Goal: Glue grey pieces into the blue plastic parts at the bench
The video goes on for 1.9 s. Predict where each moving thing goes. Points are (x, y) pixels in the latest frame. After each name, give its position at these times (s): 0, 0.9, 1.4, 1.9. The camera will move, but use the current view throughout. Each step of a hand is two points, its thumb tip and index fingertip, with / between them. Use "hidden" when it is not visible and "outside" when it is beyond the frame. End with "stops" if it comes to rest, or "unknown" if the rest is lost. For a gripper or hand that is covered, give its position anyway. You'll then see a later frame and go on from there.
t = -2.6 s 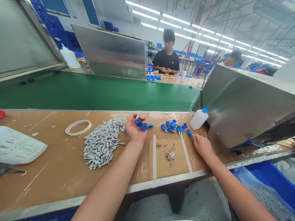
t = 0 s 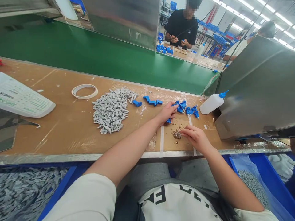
handful of blue plastic parts: (169, 120) (180, 115) (171, 108) (162, 101)
small grey piece: (179, 133) (183, 114) hidden hidden
left hand: (181, 105)/(177, 107) (181, 111)/(174, 118) unknown
right hand: (182, 135)/(178, 135) (181, 115)/(180, 115) unknown

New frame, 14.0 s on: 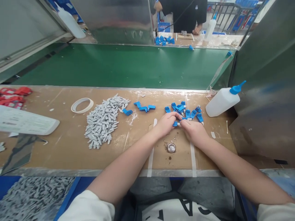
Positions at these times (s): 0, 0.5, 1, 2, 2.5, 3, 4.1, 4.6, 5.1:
blue plastic part: (176, 123) (177, 124) (186, 111) hidden hidden hidden hidden hidden hidden
bunch of blue plastic parts: (144, 107) (144, 107) (149, 108) (150, 102) (156, 106) (162, 111) (172, 116) (174, 116) (179, 117)
small grey piece: hidden hidden hidden hidden hidden (176, 119) (171, 149) (179, 135) (183, 118)
left hand: (176, 120)/(181, 120) (176, 121)/(180, 121) (158, 104)/(149, 99) (146, 91)/(152, 95) unknown
right hand: (183, 125)/(182, 129) (183, 125)/(181, 130) (191, 116)/(193, 121) (138, 125)/(144, 124) (123, 117)/(124, 120) (178, 125)/(181, 120) (178, 150)/(169, 151) (184, 135)/(177, 135) (185, 121)/(182, 119)

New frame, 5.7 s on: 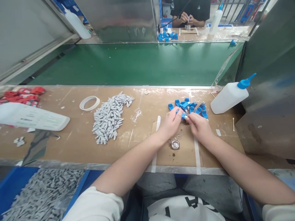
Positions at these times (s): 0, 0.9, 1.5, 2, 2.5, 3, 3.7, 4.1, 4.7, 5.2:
bunch of blue plastic parts: (182, 115) (170, 114) (163, 109) (157, 105) (158, 105) (158, 106) (160, 109) (162, 109) (170, 117) (178, 116)
small grey piece: hidden hidden hidden hidden hidden (182, 119) (174, 146) (172, 147) (185, 126) (187, 113)
left hand: (181, 111)/(182, 117) (175, 101)/(174, 101) (156, 98)/(153, 91) (157, 98)/(156, 90) unknown
right hand: (187, 118)/(189, 125) (190, 112)/(191, 118) (134, 117)/(143, 116) (116, 132)/(121, 129) (129, 115)/(131, 112) (186, 118)/(188, 116) (177, 146)/(177, 147) (173, 147)/(175, 146) (186, 124)/(189, 126) (190, 112)/(191, 114)

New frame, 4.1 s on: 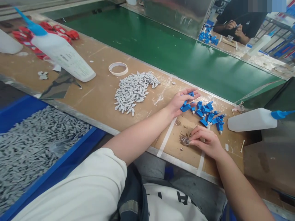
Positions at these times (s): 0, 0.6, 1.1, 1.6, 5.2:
bunch of blue plastic parts: (187, 104) (193, 114) (201, 117) (199, 118) hidden
small grey piece: (187, 142) (208, 128) (212, 118) (205, 120) hidden
left hand: (193, 98)/(198, 89) (208, 103)/(198, 111) (210, 111)/(198, 120) (209, 109)/(196, 122) unknown
right hand: (189, 142)/(190, 142) (211, 127)/(210, 129) (217, 118)/(214, 120) (207, 121)/(206, 126) (193, 104)/(184, 100)

